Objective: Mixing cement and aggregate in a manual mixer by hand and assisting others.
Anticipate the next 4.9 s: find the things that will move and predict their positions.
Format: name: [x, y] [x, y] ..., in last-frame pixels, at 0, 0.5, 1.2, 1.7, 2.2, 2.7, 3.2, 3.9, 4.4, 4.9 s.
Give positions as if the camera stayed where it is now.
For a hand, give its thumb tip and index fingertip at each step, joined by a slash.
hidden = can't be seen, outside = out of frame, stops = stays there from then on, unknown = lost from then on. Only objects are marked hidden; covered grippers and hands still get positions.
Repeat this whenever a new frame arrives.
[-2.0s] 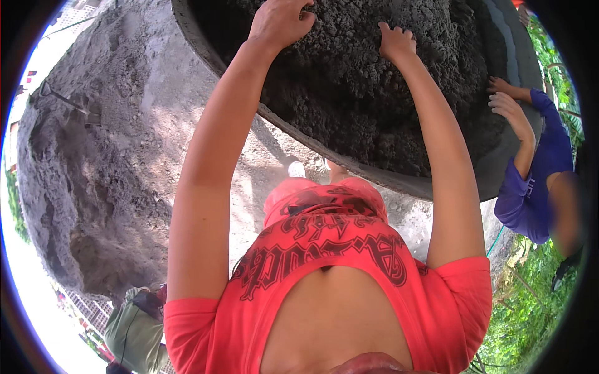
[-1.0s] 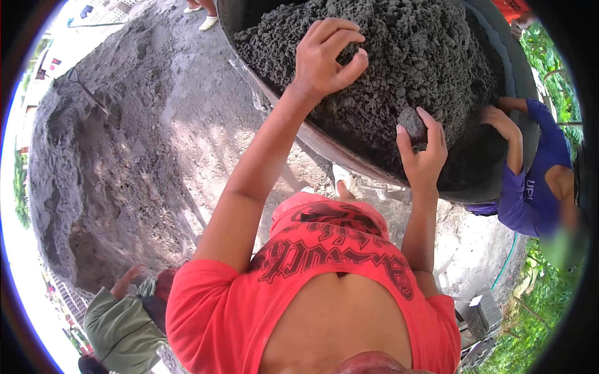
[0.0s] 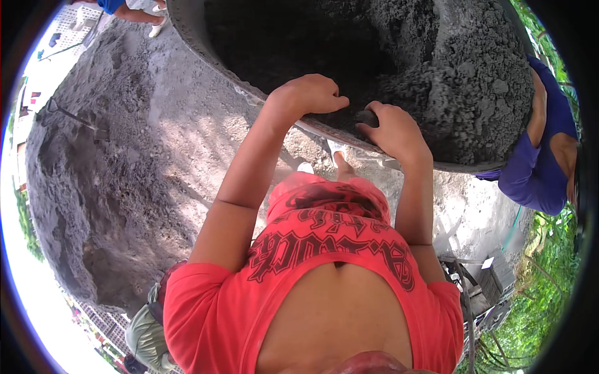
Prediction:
round gray cement lump: [367, 119] [414, 126] hidden hidden hidden hidden hidden hidden hidden hidden
left hand: [343, 101]/[329, 102] [387, 122]/[384, 124] [403, 234]/[414, 228] [363, 84]/[378, 68] [314, 72]/[314, 56] [320, 76]/[315, 64] [319, 72]/[317, 59] [311, 69]/[314, 58] [293, 71]/[298, 52] [309, 77]/[297, 46]
right hand: [363, 127]/[373, 113] [398, 137]/[420, 109] [515, 306]/[523, 312] [424, 102]/[422, 100] [380, 111]/[383, 105] [378, 116]/[383, 113] [381, 115]/[386, 110] [382, 118]/[384, 113] [390, 113]/[389, 104] [413, 114]/[420, 98]

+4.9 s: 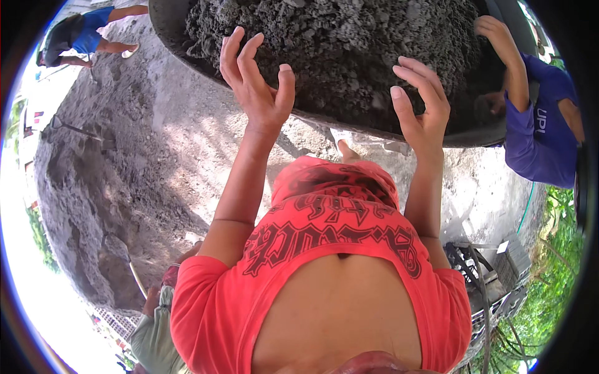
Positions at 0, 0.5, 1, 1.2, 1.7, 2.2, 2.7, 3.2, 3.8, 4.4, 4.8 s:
left hand: [281, 65]/[263, 37] [290, 60]/[275, 33] [296, 58]/[292, 51] [307, 66]/[300, 59] [308, 70]/[303, 62] [306, 70]/[301, 61] [308, 69]/[299, 66] [305, 70]/[298, 67] [297, 56]/[291, 39] [270, 57]/[266, 34] [262, 60]/[261, 39]
right hand: [393, 87]/[397, 69] [402, 91]/[405, 80] [393, 77]/[391, 68] [395, 77]/[394, 64] [375, 107]/[374, 90] [372, 104]/[374, 91] [370, 102]/[373, 93] [368, 101]/[374, 96] [372, 96]/[375, 87] [384, 88]/[377, 84] [368, 90]/[370, 88]

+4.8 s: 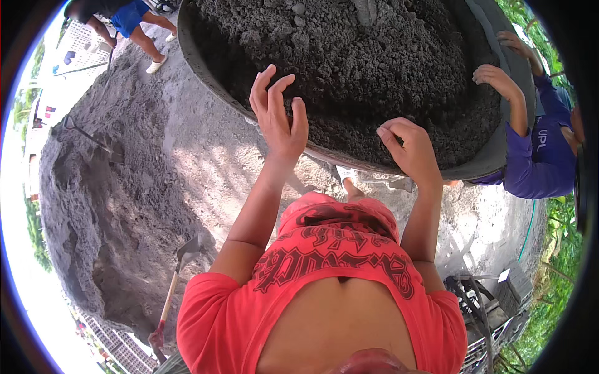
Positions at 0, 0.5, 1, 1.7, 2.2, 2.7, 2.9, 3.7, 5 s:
left hand: [293, 99]/[294, 80] [300, 102]/[296, 83] [313, 111]/[290, 83] [312, 107]/[301, 86] [307, 107]/[303, 91] [297, 106]/[302, 93] [295, 106]/[303, 94] [319, 102]/[322, 98] [249, 60]/[255, 52]
right hand: [383, 133]/[385, 132] [389, 134]/[392, 131] [410, 146]/[407, 145] [425, 150]/[420, 148] [424, 145]/[420, 144] [422, 140]/[417, 141] [421, 139]/[416, 140] [407, 128]/[409, 134] [313, 108]/[322, 107]

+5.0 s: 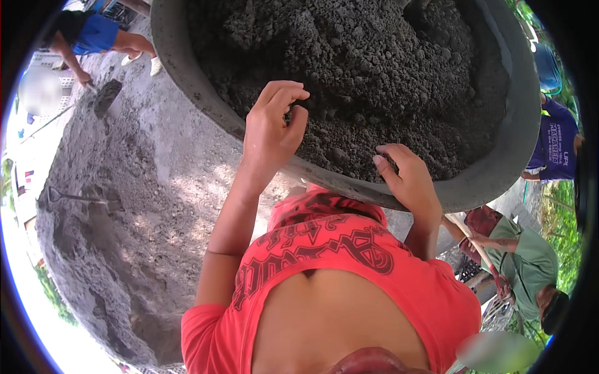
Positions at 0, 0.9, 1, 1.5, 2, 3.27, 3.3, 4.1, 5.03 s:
gray cement lump: hidden hidden hidden [164, 51] hidden hidden hidden [261, 106] [309, 223]
gray cement lump: hidden hidden hidden [185, 81] hidden hidden hidden [308, 97] [308, 181]
left hand: [299, 107]/[306, 97] [303, 110]/[308, 108] [298, 107]/[304, 106] [225, 114]/[233, 108] [149, 95]/[155, 82] [231, 59]/[229, 54] [241, 60]/[236, 55] [276, 99]/[268, 108] [280, 265]/[308, 251]
right hand: [381, 159]/[384, 151] [351, 138]/[359, 132] [359, 136]/[365, 131] [385, 133]/[388, 136] [420, 149]/[415, 152] [228, 86]/[231, 83] [234, 87]/[237, 84] [293, 99]/[305, 89] [344, 188]/[321, 176]

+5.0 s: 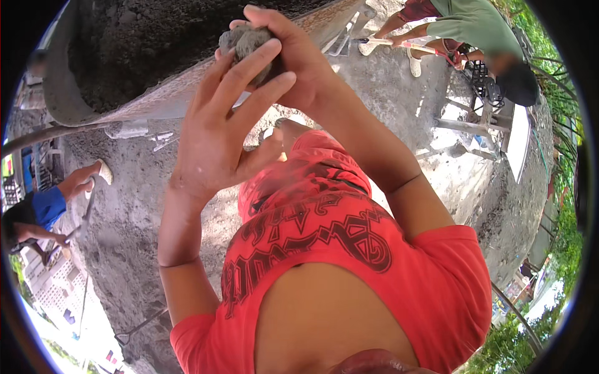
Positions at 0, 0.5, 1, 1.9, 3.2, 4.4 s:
left hand: [282, 126]/[285, 80] [155, 59]/[152, 53] [170, 53]/[164, 53] [128, 56]/[115, 52] [114, 77]/[122, 67] [119, 76]/[128, 66]
right hand: [253, 13]/[234, 29] [359, 154]/[352, 139] [516, 227]/[516, 229] outside outside [284, 9]/[294, 10]

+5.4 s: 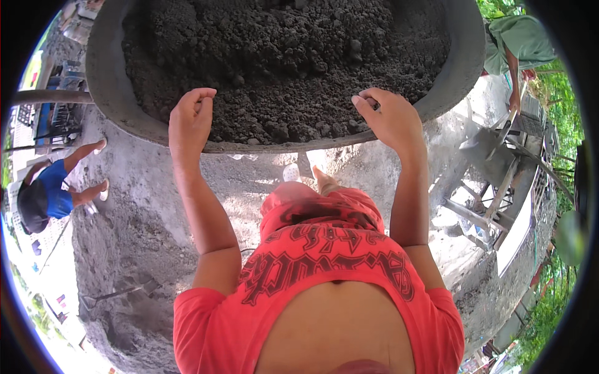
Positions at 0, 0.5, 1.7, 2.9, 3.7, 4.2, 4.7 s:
left hand: [204, 98]/[210, 93] [207, 99]/[211, 94] [198, 82]/[197, 87] unknown
right hand: [357, 101]/[365, 102] [313, 119]/[316, 112] [251, 104]/[254, 101] [318, 85]/[339, 103] unknown

